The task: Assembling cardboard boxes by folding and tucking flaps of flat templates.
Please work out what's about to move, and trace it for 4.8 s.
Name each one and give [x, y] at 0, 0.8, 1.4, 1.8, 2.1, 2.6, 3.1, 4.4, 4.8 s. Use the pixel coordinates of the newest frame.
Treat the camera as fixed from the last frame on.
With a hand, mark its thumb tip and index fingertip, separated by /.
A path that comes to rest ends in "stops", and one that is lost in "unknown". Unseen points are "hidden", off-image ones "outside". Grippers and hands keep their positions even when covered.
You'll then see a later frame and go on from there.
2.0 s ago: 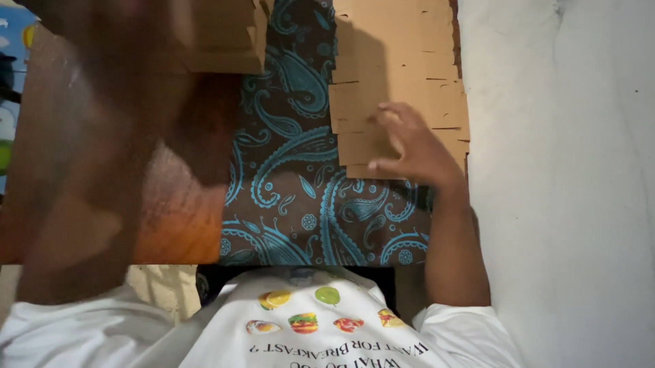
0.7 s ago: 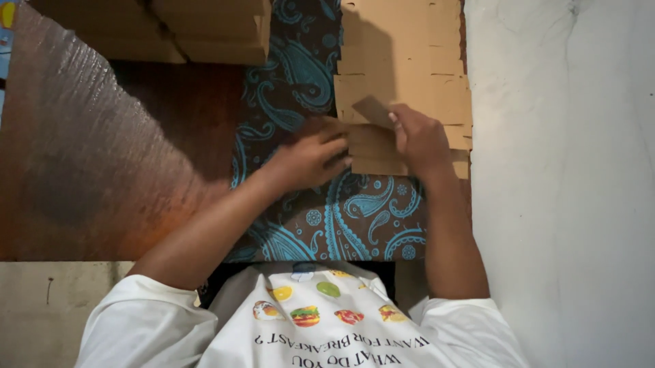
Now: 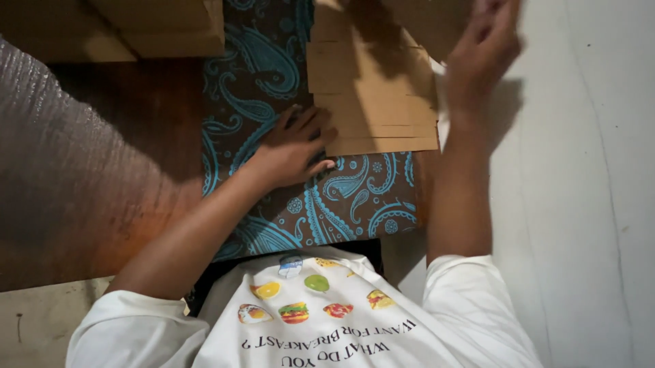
brown cardboard box template: [420, 20] [307, 108] [313, 138] [315, 132] [316, 133] [317, 132] [318, 131] [315, 130] [309, 133]
left hand: [331, 164]/[334, 134] [280, 78]/[270, 65] [335, 117]/[329, 103] [341, 113]/[338, 81] [351, 93]/[350, 56] [344, 97]/[345, 53] [345, 101]/[347, 48] [254, 61]/[247, 46] [251, 72]/[249, 53]
right hand: [492, 11]/[485, 26] [395, 163]/[412, 126] [355, 42]/[350, 30] [346, 58]/[347, 52] [347, 68]/[350, 48] [356, 57]/[350, 45] [345, 46]/[350, 38] [349, 51]/[349, 43] [286, 95]/[265, 70]

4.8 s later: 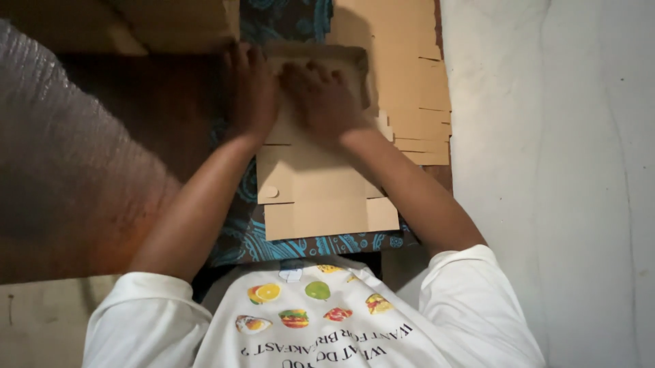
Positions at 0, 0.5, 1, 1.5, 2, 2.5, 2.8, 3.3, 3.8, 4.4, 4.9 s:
left hand: [266, 73]/[266, 54] [274, 63]/[274, 62] [270, 52]/[276, 54] [283, 55]/[291, 49] [282, 74]/[292, 55] [269, 71]/[279, 53] [275, 62]/[277, 50] [280, 62]/[273, 49] [280, 59]/[276, 51] [282, 63]/[284, 54] [282, 57]/[283, 63]
right hand: [301, 100]/[281, 72] [298, 113]/[283, 77] [305, 112]/[280, 72] [308, 97]/[299, 79] [306, 95]/[290, 55] [301, 98]/[284, 63] [305, 94]/[289, 63] [303, 99]/[285, 60] [307, 93]/[286, 64] [304, 99]/[283, 64] [323, 80]/[311, 69]

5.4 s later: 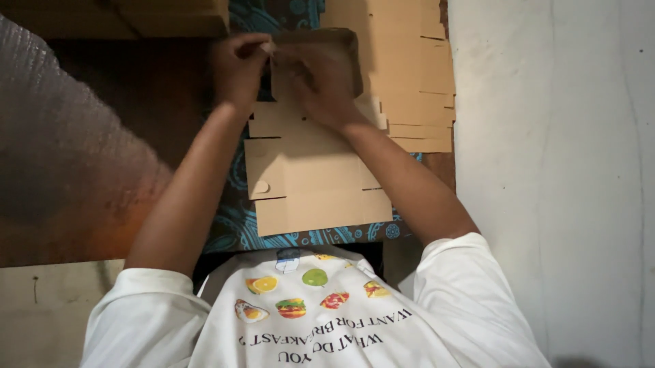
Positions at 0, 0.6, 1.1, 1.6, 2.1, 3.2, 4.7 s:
brown cardboard box template: [315, 134] [315, 134] [310, 113] [309, 117] [311, 115] [306, 80] [315, 71]
left hand: [267, 46]/[270, 39] [276, 42]/[268, 48] [349, 161]/[349, 114] [341, 151]/[360, 113] [348, 147]/[361, 109] [347, 121]/[360, 77] [269, 91]/[271, 76]
right hand: [295, 69]/[275, 50] [311, 57]/[295, 47] [371, 84]/[365, 82] [363, 130]/[368, 99] [375, 132]/[373, 107] [359, 71]/[370, 63] [289, 101]/[277, 55]

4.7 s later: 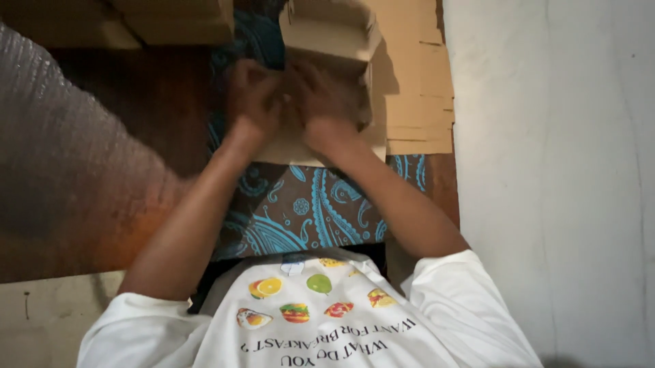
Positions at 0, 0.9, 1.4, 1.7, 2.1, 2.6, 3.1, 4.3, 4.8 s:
brown cardboard box template: [322, 80] [329, 84] [323, 86] [322, 85] [321, 85] [321, 85] [314, 79] [322, 69] [322, 64]
left hand: [276, 99]/[278, 85] [267, 93]/[259, 79] [271, 83]/[263, 77] [271, 84]/[261, 78] [271, 86]/[263, 80] [276, 82]/[279, 81] [278, 89]/[276, 86] [384, 160]/[372, 125] [367, 128]/[357, 118]
right hand: [297, 110]/[286, 65] [295, 91]/[298, 84] [289, 93]/[291, 84] [286, 96]/[289, 83] [287, 99]/[289, 85] [283, 95]/[284, 79] [325, 115]/[332, 108] [375, 92]/[366, 82] [365, 94]/[366, 87]

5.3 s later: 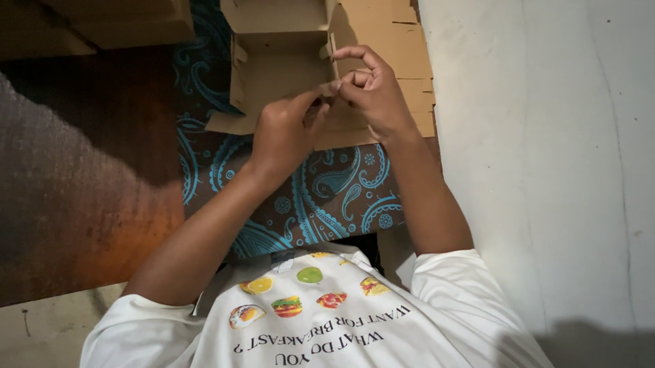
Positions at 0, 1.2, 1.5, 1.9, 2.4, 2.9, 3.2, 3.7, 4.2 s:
brown cardboard box template: [283, 53] [278, 52] [282, 54] [271, 48] [271, 42] [275, 43] [281, 45] [282, 49] [284, 53]
left hand: [326, 108]/[325, 90] [256, 66]/[239, 59] [242, 93]/[239, 104] [235, 93]/[232, 97] [244, 85]/[245, 89] [254, 90]/[258, 95] [246, 92]/[253, 88] [263, 104]/[261, 102] [272, 105]/[259, 111]
right hand: [332, 86]/[333, 56] [328, 92]/[332, 88] [258, 143]/[272, 114] [264, 126]/[274, 129] [279, 109]/[274, 104] [273, 112]/[268, 89] [272, 112]/[278, 101] [278, 119]/[287, 114] [279, 127]/[282, 101]

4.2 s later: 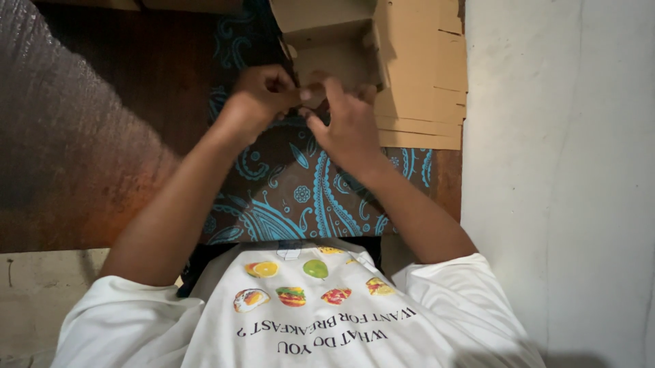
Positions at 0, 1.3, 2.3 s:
brown cardboard box template: [331, 43] [336, 40] [348, 38]
left hand: [308, 93]/[294, 97] [292, 17]/outside [292, 16]/[288, 6]
right hand: [311, 117]/[320, 91] [407, 26]/outside [403, 37]/[406, 7]

